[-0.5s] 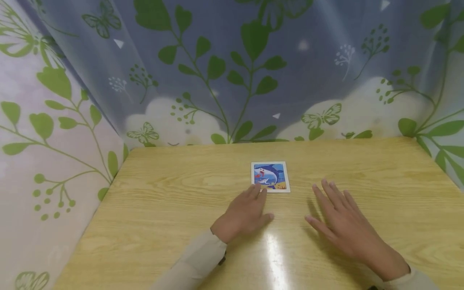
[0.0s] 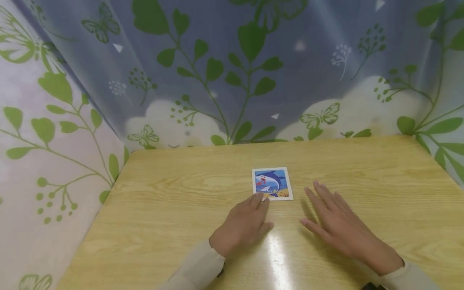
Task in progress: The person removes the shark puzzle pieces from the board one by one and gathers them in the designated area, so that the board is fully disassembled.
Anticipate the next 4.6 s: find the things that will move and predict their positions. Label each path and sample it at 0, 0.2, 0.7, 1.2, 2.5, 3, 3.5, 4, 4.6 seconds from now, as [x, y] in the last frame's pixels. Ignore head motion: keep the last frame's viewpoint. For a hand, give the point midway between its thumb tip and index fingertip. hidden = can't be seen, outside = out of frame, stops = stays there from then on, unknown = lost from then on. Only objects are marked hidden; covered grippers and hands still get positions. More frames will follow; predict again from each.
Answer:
white square puzzle board: [273, 184] [273, 188] [278, 197] [282, 205] [275, 202] stops
blue and white shark snout puzzle piece: [260, 176] [261, 179] [266, 187] [269, 194] [262, 191] stops
red and blue shark mouth puzzle piece: [261, 184] [262, 188] [266, 197] [270, 205] [262, 201] stops
yellow and blue corner puzzle piece: [264, 193] [265, 197] [269, 207] [272, 213] [262, 212] stops
dark blue shark fin puzzle piece: [270, 175] [271, 178] [276, 186] [279, 193] [271, 189] stops
white and light blue shark belly puzzle piece: [272, 184] [273, 188] [277, 197] [281, 204] [271, 197] stops
blue and orange shark tail puzzle piece: [273, 193] [274, 198] [279, 208] [282, 216] [272, 211] stops
left hand: [268, 207] [268, 211] [272, 221] [278, 231] [258, 192] [257, 190] [255, 193] [256, 193] [257, 188]
right hand: [301, 201] [297, 201] [292, 202] [284, 204] [272, 206] stops

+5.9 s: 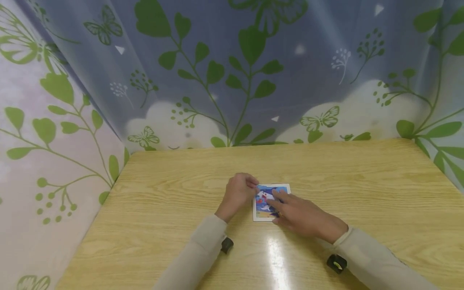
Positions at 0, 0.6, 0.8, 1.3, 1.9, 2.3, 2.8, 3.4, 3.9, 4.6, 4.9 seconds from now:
blue and white shark snout puzzle piece: [262, 191] [250, 189] [242, 189] [222, 190] stops
red and blue shark mouth puzzle piece: [261, 203] [261, 203] [261, 203] [261, 203] [261, 203] [261, 203] [262, 203] [262, 202] [262, 202] [256, 199] [241, 198]
left hand: [256, 186] [246, 184] [239, 183] [221, 185] [217, 185] [231, 186] [257, 199] [259, 200] [258, 199] [251, 194] [238, 193]

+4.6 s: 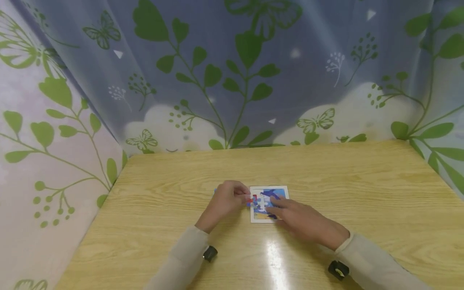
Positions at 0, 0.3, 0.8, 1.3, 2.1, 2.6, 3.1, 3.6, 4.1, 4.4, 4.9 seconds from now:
red and blue shark mouth puzzle piece: [253, 201] [239, 200] [220, 205] stops
yellow and blue corner puzzle piece: [260, 215] [260, 215] [260, 215] [260, 215] [260, 215] [260, 215] [260, 214] [260, 214] [260, 213] [258, 211] [237, 210]
left hand: [249, 195] [235, 195] [218, 199] [217, 200] [224, 198] [249, 204] [258, 207] [257, 207] [257, 204] [255, 203] [235, 202]

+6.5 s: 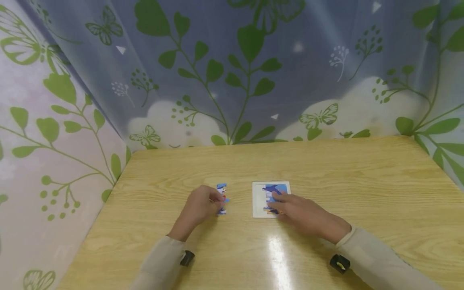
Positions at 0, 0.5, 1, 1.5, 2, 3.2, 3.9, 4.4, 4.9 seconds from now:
dark blue shark fin puzzle piece: [270, 188] [270, 188] [271, 189] [271, 189] [271, 188] [246, 183] [236, 187] [237, 189] hidden
left hand: [225, 200] [249, 192] [262, 189] [263, 188] [262, 187] [238, 182] [229, 185] [230, 185] [253, 190]

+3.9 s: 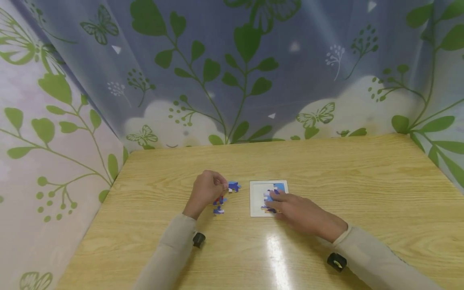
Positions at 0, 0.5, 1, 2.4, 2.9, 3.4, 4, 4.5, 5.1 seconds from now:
white and light blue shark belly puzzle piece: [268, 197] [268, 197] [268, 197] [269, 199] [270, 197] [268, 195] [247, 193] [233, 196] [232, 200]
left hand: [227, 185] [228, 184] [251, 189] [264, 192] [264, 192] [262, 190] [242, 187] [229, 190] [229, 194]

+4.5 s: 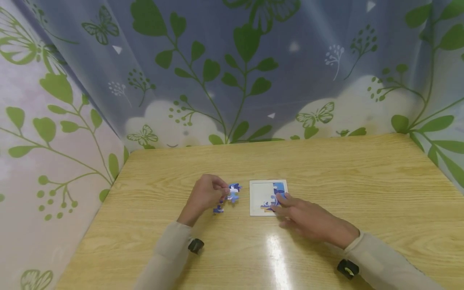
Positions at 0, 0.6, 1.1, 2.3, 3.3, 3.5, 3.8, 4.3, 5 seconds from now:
left hand: [229, 189] [229, 193] [230, 194] [260, 202] [265, 204] [265, 204] [265, 202] [265, 201] [254, 197]

